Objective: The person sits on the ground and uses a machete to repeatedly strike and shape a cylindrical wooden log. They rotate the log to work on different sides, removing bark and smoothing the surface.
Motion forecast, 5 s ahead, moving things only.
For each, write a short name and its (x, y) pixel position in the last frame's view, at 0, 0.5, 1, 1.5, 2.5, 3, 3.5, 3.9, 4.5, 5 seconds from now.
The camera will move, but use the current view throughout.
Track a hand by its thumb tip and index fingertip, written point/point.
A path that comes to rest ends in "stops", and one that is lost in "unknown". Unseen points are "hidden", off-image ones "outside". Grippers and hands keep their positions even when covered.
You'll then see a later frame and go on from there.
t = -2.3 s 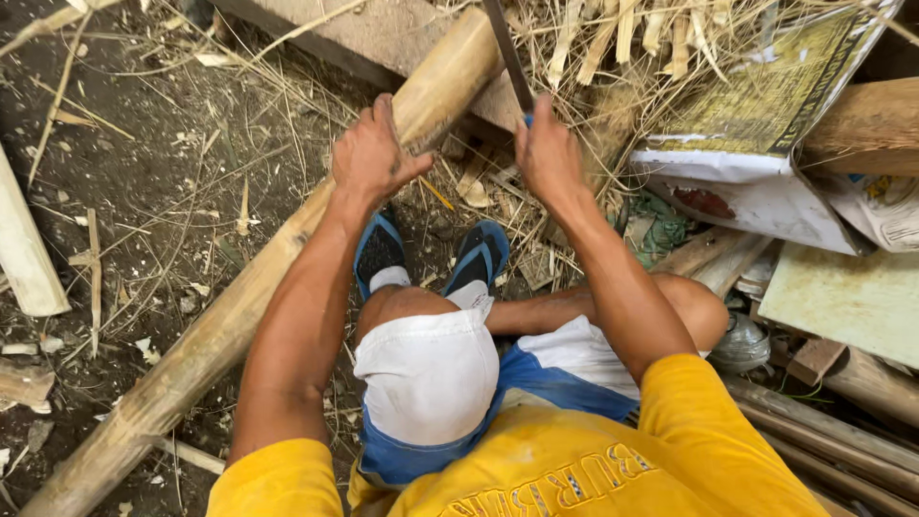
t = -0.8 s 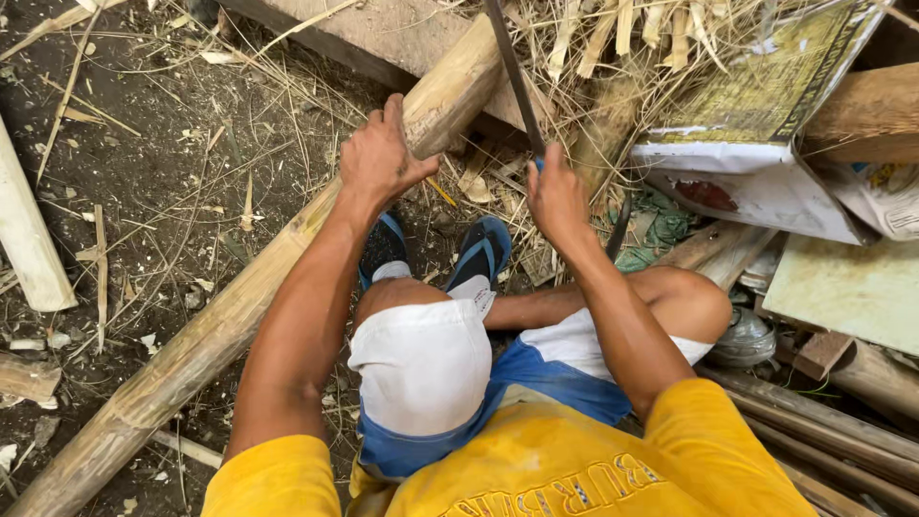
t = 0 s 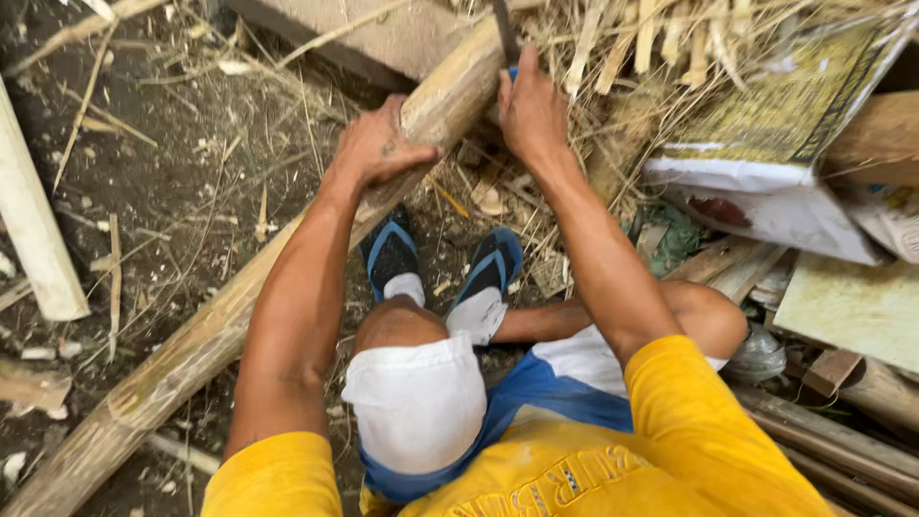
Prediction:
long bamboo pole: (247, 294) (243, 303) (244, 279) (242, 271) (221, 291) (246, 264) (236, 274) (229, 288) (231, 282) (245, 268)
hand saw with blue handle: (505, 32) (504, 38) (511, 83) (502, 68) (485, 35) (505, 92) (495, 81) (482, 36) (480, 61) (496, 109)
left hand: (435, 157)/(399, 106) (431, 158)/(415, 121) (427, 152)/(382, 77) (424, 154)/(380, 89) (421, 156)/(397, 110) (433, 164)/(399, 84) (429, 154)/(389, 84) (426, 149)/(394, 86) (424, 166)/(392, 100) (419, 173)/(387, 91)
right hand: (507, 72)/(518, 63) (510, 88)/(520, 79) (529, 156)/(536, 149) (510, 130)/(521, 117) (492, 103)/(507, 96) (514, 167)/(523, 160) (503, 143)/(520, 131) (484, 91)/(498, 79) (486, 120)/(504, 104) (513, 192)/(526, 184)

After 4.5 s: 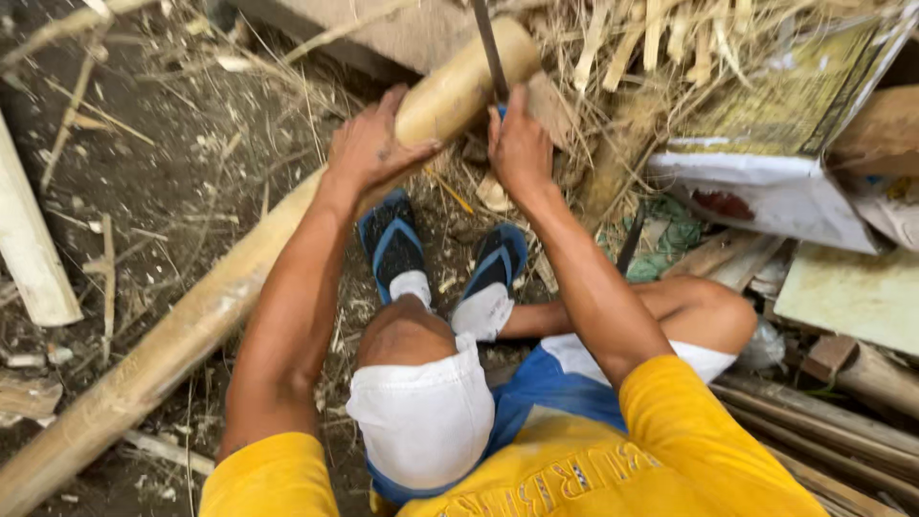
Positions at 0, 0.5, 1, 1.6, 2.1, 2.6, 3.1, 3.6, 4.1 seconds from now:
long bamboo pole: (237, 280) (251, 266) (236, 274) (228, 293) (310, 285) (376, 301) stops
hand saw with blue handle: (491, 55) (509, 104) (498, 104) (504, 100) (538, 71) (539, 105) (514, 108) stops
machete with blue and black handle: (630, 244) (630, 244) (630, 244) (630, 244) (630, 244) (630, 244) (614, 256) (618, 243) (656, 188)
left hand: (432, 163)/(400, 95) (427, 169)/(395, 86) (420, 158)/(384, 81) (425, 163)/(404, 94) (421, 181)/(402, 92) (524, 194)/(533, 152) (576, 251)/(581, 227) (566, 249)/(570, 226) (583, 240)/(591, 186)
right hand: (495, 116)/(514, 99) (522, 189)/(536, 181) (513, 181)/(525, 174) (516, 180)/(531, 168) (529, 135)/(545, 120) (563, 177)/(571, 166) (626, 225)/(625, 222) (630, 221)/(635, 211) (682, 133)/(696, 125)

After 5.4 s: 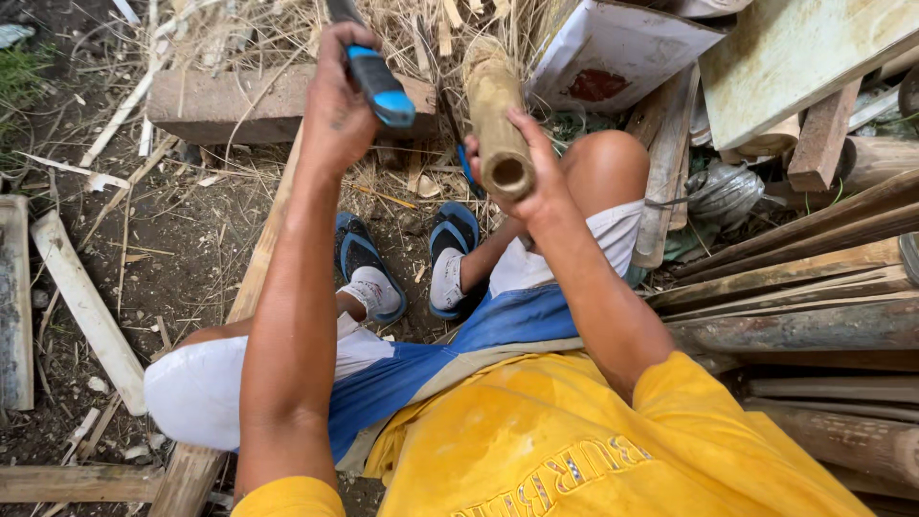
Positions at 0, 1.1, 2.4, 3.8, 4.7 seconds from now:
machete with blue and black handle: (359, 50) (203, 109) (301, 44) outside (195, 140)
short thick bamboo club: (495, 112) (441, 40) (459, 65) (423, 45) (381, 78)
left hand: (393, 84)/(375, 40) (235, 62)/(246, 80) (337, 46)/(326, 26) outside (125, 123)/(152, 134)
right hand: (512, 108)/(477, 130) (436, 80)/(446, 47) (486, 136)/(492, 87) (441, 90)/(430, 24) (413, 122)/(410, 95)

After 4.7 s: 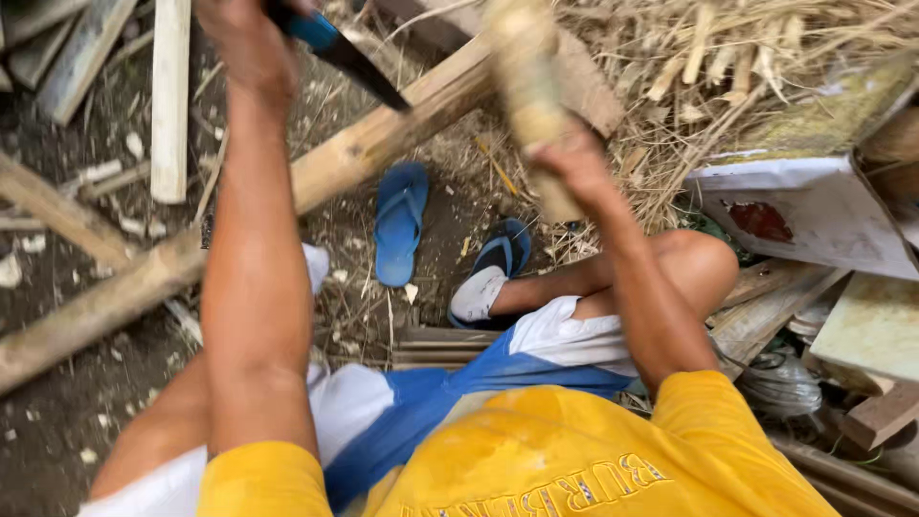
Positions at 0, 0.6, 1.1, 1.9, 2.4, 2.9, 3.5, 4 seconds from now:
machete with blue and black handle: (333, 46) (309, 99) (269, 76) (374, 89) (447, 38) (291, 81) (230, 137) (222, 151)
short thick bamboo club: (528, 86) (425, 116) (364, 171) (452, 124) (834, 16) (569, 65) (389, 130) (335, 172)
left hand: outside (277, 37)/(256, 35) (297, 57)/(283, 74) (424, 47)/(397, 49) (395, 5)/(396, 29) (207, 27)/(239, 47) (109, 80)/(153, 110) (179, 101)/(207, 124)
right hand: (533, 151)/(542, 119) (449, 193)/(462, 150) (380, 219)/(387, 184) (462, 208)/(475, 160) outside (573, 144)/(589, 98) (423, 203)/(424, 172) (371, 220)/(382, 193)

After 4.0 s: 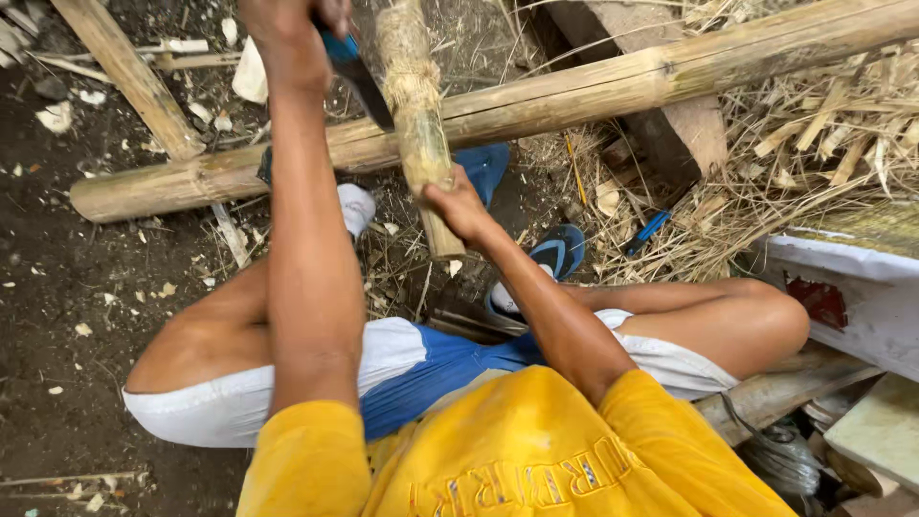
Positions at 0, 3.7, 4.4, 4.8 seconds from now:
machete with blue and black handle: (349, 60) (254, 123) (455, 115) (686, 124)
short thick bamboo club: (418, 122) (403, 142) (452, 141) (753, 98)
left hand: outside/(343, 28) (219, 63)/(228, 77) (490, 137)/(472, 102) (625, 224)/(646, 232)
right hand: (437, 181)/(451, 159) (394, 210)/(400, 199) (485, 165)/(454, 170) (756, 138)/(718, 111)

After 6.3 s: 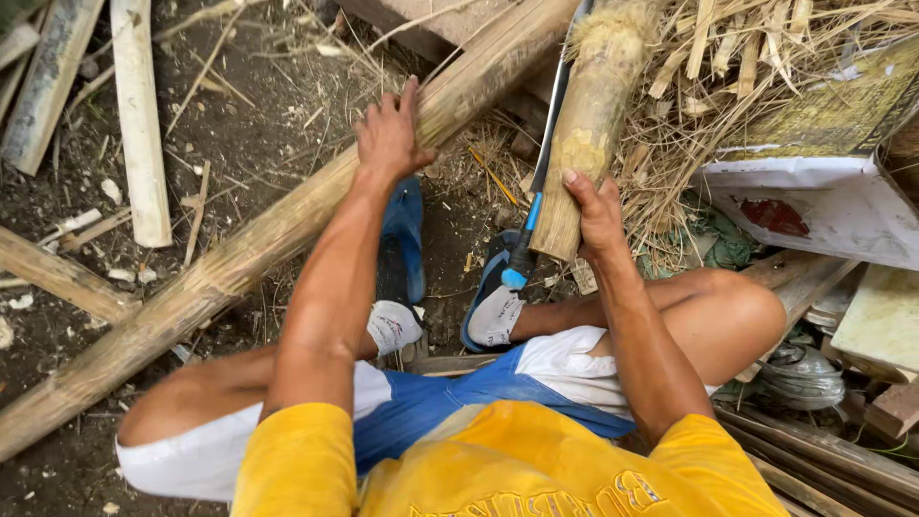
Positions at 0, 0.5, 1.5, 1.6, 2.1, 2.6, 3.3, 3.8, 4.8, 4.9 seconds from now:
long bamboo pole: (302, 213) (288, 268) (281, 229) stops
machete with blue and black handle: (544, 158) (545, 165) (530, 119) (446, 104) (569, 131) (559, 128) (479, 135) (398, 122) (252, 97) (249, 108)
short thick bamboo club: (596, 108) (608, 119) (606, 120) (593, 129) (581, 135) (583, 127) (703, 115) (552, 105) (625, 69) (711, 60)
left hand: (434, 165)/(409, 84) (396, 202)/(393, 133) (535, 169)/(521, 148) (494, 81)/(472, 71) (614, 244)/(609, 221) (608, 228)/(596, 211) (530, 130)/(518, 134) unknown
right hand: (570, 173)/(565, 157) (582, 174)/(562, 163) (594, 180)/(580, 170) (576, 212)/(581, 191) (570, 229)/(571, 216) (554, 234)/(562, 225) (670, 147)/(727, 114) (555, 157)/(589, 88) (616, 100)/(628, 70) (697, 44)/(706, 26)

